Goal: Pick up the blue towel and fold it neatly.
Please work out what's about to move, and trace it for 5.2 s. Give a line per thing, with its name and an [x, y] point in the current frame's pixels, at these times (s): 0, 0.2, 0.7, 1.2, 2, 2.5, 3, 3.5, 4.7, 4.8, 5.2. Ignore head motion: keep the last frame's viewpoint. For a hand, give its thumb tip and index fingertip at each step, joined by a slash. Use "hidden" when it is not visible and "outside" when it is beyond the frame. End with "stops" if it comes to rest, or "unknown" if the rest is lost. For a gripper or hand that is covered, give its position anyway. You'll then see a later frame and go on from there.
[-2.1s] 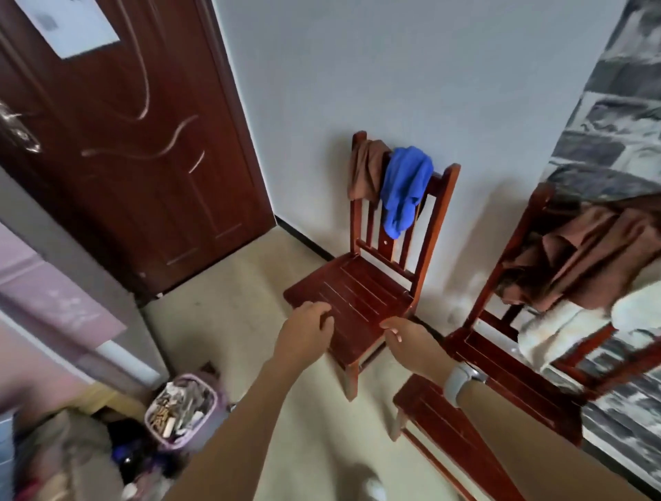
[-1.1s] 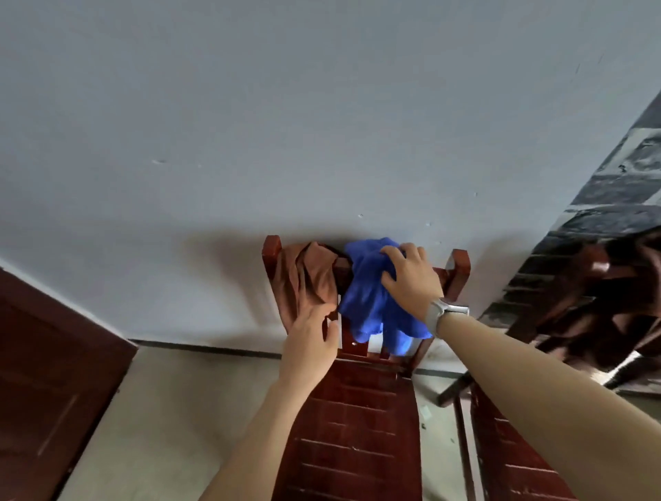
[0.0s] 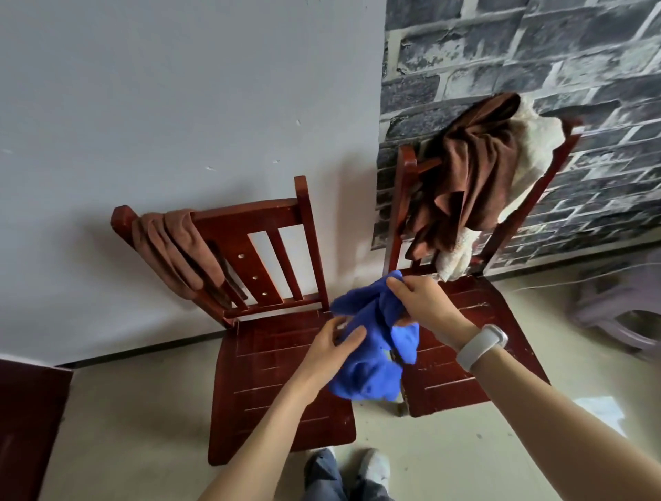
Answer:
blue towel: [374, 339] [387, 339] [376, 294] [315, 319] [335, 315] [351, 347] [355, 357] [350, 341] [328, 361] [330, 365] [323, 390]
left hand: [366, 328]/[359, 317] [361, 340]/[363, 332] [356, 283]/[354, 295] [317, 241]/[310, 255] [289, 306]/[288, 309] [306, 326]/[301, 324] [317, 363]/[300, 356] [268, 310]/[276, 296] [233, 349]/[231, 332] [230, 360]/[231, 339] [219, 367]/[225, 365]
right hand: [387, 278]/[392, 303] [387, 259]/[403, 287] [385, 227]/[381, 244] [313, 283]/[312, 273] [379, 269]/[375, 291] [376, 295]/[380, 306] [401, 293]/[399, 302] [413, 287]/[401, 295] [418, 322]/[421, 331] [418, 326]/[420, 326] [417, 368]/[398, 361]

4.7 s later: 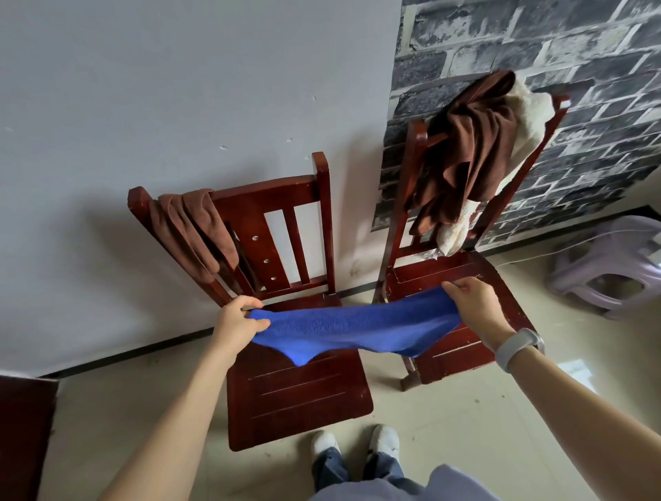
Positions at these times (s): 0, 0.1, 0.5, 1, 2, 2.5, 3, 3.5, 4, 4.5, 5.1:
blue towel: [356, 329] [358, 333] [353, 356] [349, 370] [285, 330] [302, 371] [300, 368] stops
left hand: [267, 322]/[264, 307] [264, 333]/[262, 315] [253, 342]/[261, 338] [258, 388]/[264, 378] [199, 379]/[210, 363] [241, 440]/[246, 431] [258, 341]/[256, 327] [264, 337]/[263, 335] [270, 336]/[269, 334] [260, 337]/[254, 332] [242, 340]/[241, 338]
right hand: [443, 281]/[446, 290] [444, 286]/[443, 287] [443, 325]/[425, 321] [430, 345]/[419, 335] [363, 336]/[362, 333] [368, 426]/[366, 427] [335, 326]/[331, 320] [333, 315]/[335, 311] [339, 315]/[344, 315] [344, 313]/[351, 316] [351, 314]/[353, 315]

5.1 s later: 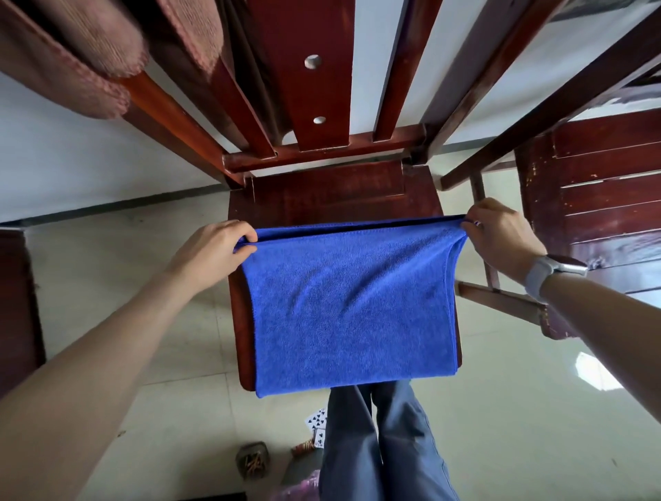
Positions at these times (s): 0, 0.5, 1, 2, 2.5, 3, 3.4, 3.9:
blue towel: [354, 305] [355, 314] [388, 381] hidden hidden [481, 305] [373, 140] [340, 188]
left hand: [252, 243]/[250, 238] [237, 254]/[238, 250] [180, 331]/[191, 318] unknown
right hand: [467, 217]/[466, 217] [495, 233]/[490, 230] [628, 286]/[613, 274] unknown

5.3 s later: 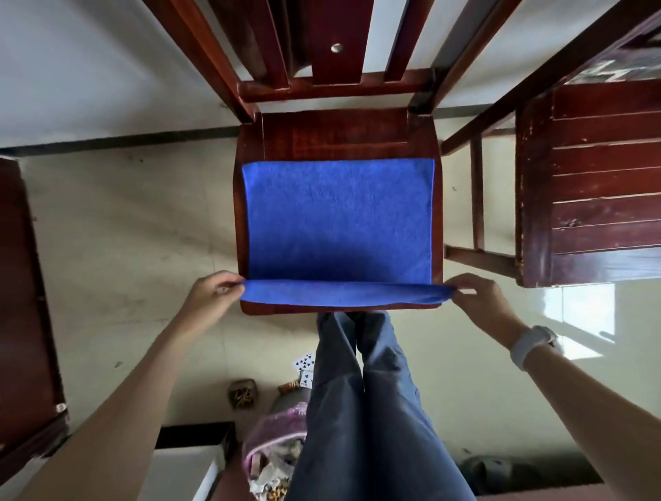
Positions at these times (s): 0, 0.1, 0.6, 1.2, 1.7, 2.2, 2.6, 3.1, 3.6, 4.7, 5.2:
blue towel: [339, 232] [339, 223] [340, 206] [337, 203] [337, 206] [338, 207] [336, 206] [279, 209] [285, 210] [280, 205] [292, 206]
left hand: [242, 286]/[247, 282] [236, 246]/[240, 238] [239, 164]/[242, 158] [253, 207]/[252, 212] [248, 232]/[227, 226] [321, 240]/[301, 206] [308, 234]/[295, 209] [240, 235]/[255, 232] [253, 242]/[249, 238] [300, 233]/[273, 210] [259, 220]/[237, 205]
right hand: [454, 294]/[442, 286] [454, 260]/[447, 250] [446, 162]/[435, 155] [413, 224]/[405, 203] [400, 244]/[401, 222] [425, 218]/[426, 227] [409, 207]/[412, 205] [279, 196]/[274, 193] [254, 154]/[253, 155] [286, 195]/[268, 176] [309, 203]/[325, 203]

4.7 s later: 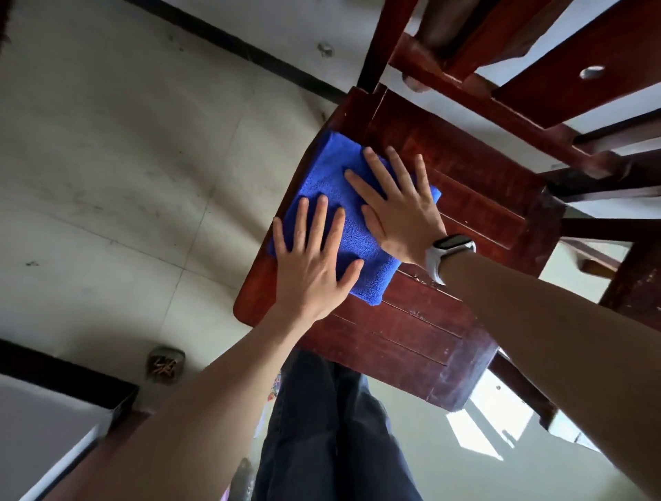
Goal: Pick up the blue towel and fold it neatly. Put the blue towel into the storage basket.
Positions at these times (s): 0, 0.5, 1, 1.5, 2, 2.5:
blue towel: [349, 212] [361, 220] [377, 240] [502, 340] outside outside
left hand: [356, 259]/[336, 212] [313, 215]/[295, 182] [295, 175]/[324, 192] [410, 238]/[444, 292] outside/[659, 469] outside
right hand: [365, 205]/[353, 170] [385, 229]/[397, 236] [391, 238]/[402, 218] [565, 359]/[576, 322] outside outside

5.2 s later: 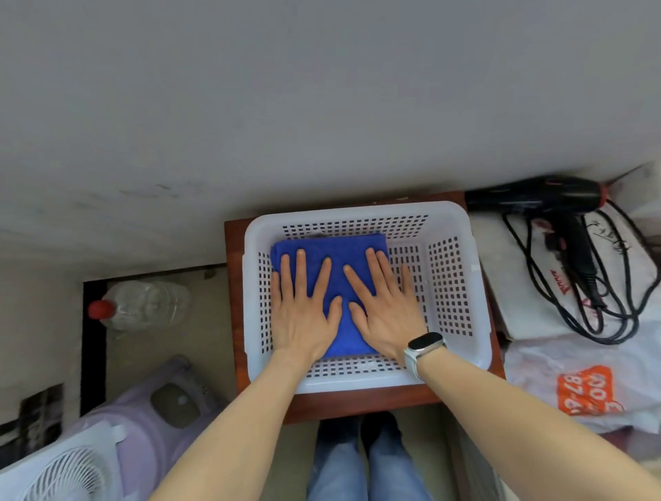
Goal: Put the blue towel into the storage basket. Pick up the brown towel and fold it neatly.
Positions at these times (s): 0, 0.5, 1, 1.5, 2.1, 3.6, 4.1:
blue towel: [333, 292] [348, 310] [348, 310] hidden hidden hidden hidden
left hand: [335, 296]/[317, 258] [319, 288]/[306, 259] outside unknown
right hand: [351, 301]/[351, 267] [379, 287]/[371, 261] outside unknown

